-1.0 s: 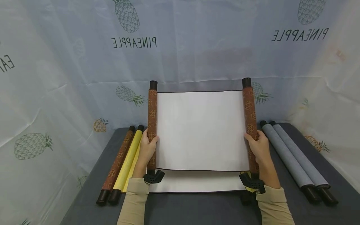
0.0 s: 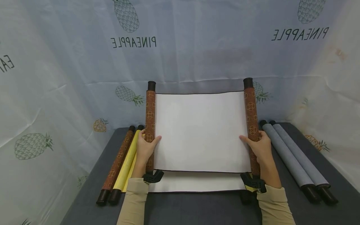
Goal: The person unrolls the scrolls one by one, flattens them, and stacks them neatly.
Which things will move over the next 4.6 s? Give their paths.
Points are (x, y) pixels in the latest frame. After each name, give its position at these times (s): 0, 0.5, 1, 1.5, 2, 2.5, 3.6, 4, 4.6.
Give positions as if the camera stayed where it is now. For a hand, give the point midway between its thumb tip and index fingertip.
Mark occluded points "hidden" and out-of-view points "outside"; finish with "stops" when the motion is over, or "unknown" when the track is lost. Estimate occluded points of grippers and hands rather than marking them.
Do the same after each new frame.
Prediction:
left hand: (151, 134) (151, 133) (152, 134) (150, 133) (147, 133) (146, 132) stops

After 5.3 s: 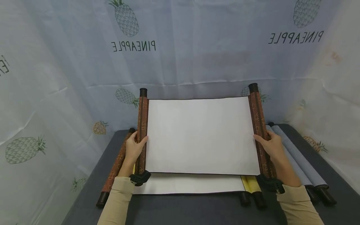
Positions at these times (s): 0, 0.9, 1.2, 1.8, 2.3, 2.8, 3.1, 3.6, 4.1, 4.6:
brown patterned scroll: (201, 136) (201, 138) (201, 139) (201, 140) (201, 143) (202, 148) (202, 153) (201, 158) (200, 161) (200, 162)
left hand: (140, 135) (137, 132) (140, 134) (137, 136) (135, 137) (136, 141) (137, 145) (139, 149) (139, 153) (140, 155)
right hand: (260, 134) (266, 132) (262, 134) (265, 135) (269, 135) (267, 138) (265, 141) (264, 147) (262, 150) (261, 153)

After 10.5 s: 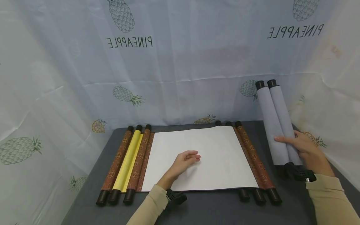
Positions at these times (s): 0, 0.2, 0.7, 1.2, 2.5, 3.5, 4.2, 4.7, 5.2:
gray scroll: hidden (272, 121) (248, 118) (222, 121) (202, 119) stops
left hand: (198, 157) (198, 155) (201, 151) (211, 150) (206, 149) (195, 147) (193, 145) (191, 143) (186, 142)

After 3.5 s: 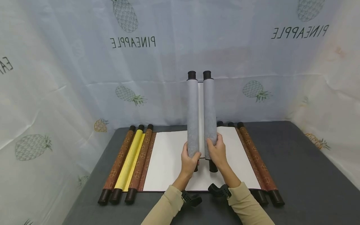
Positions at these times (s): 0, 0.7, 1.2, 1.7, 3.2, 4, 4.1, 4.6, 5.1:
left hand: (197, 147) (196, 146) (194, 144) (188, 142) (187, 143) (182, 142) (181, 141) stops
right hand: (212, 136) (211, 139) (214, 137) (217, 136) (219, 138) (222, 137) stops

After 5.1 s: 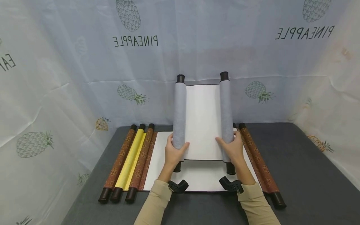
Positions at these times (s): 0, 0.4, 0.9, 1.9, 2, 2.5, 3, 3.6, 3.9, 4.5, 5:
left hand: (181, 139) (179, 138) (175, 138) (175, 138) (174, 138) (173, 139) (168, 137) (164, 136) (166, 138) (166, 141) (165, 143)
right hand: (225, 136) (228, 134) (231, 134) (231, 134) (232, 134) (234, 134) (235, 135) (235, 135) (236, 135) (240, 136) (240, 136)

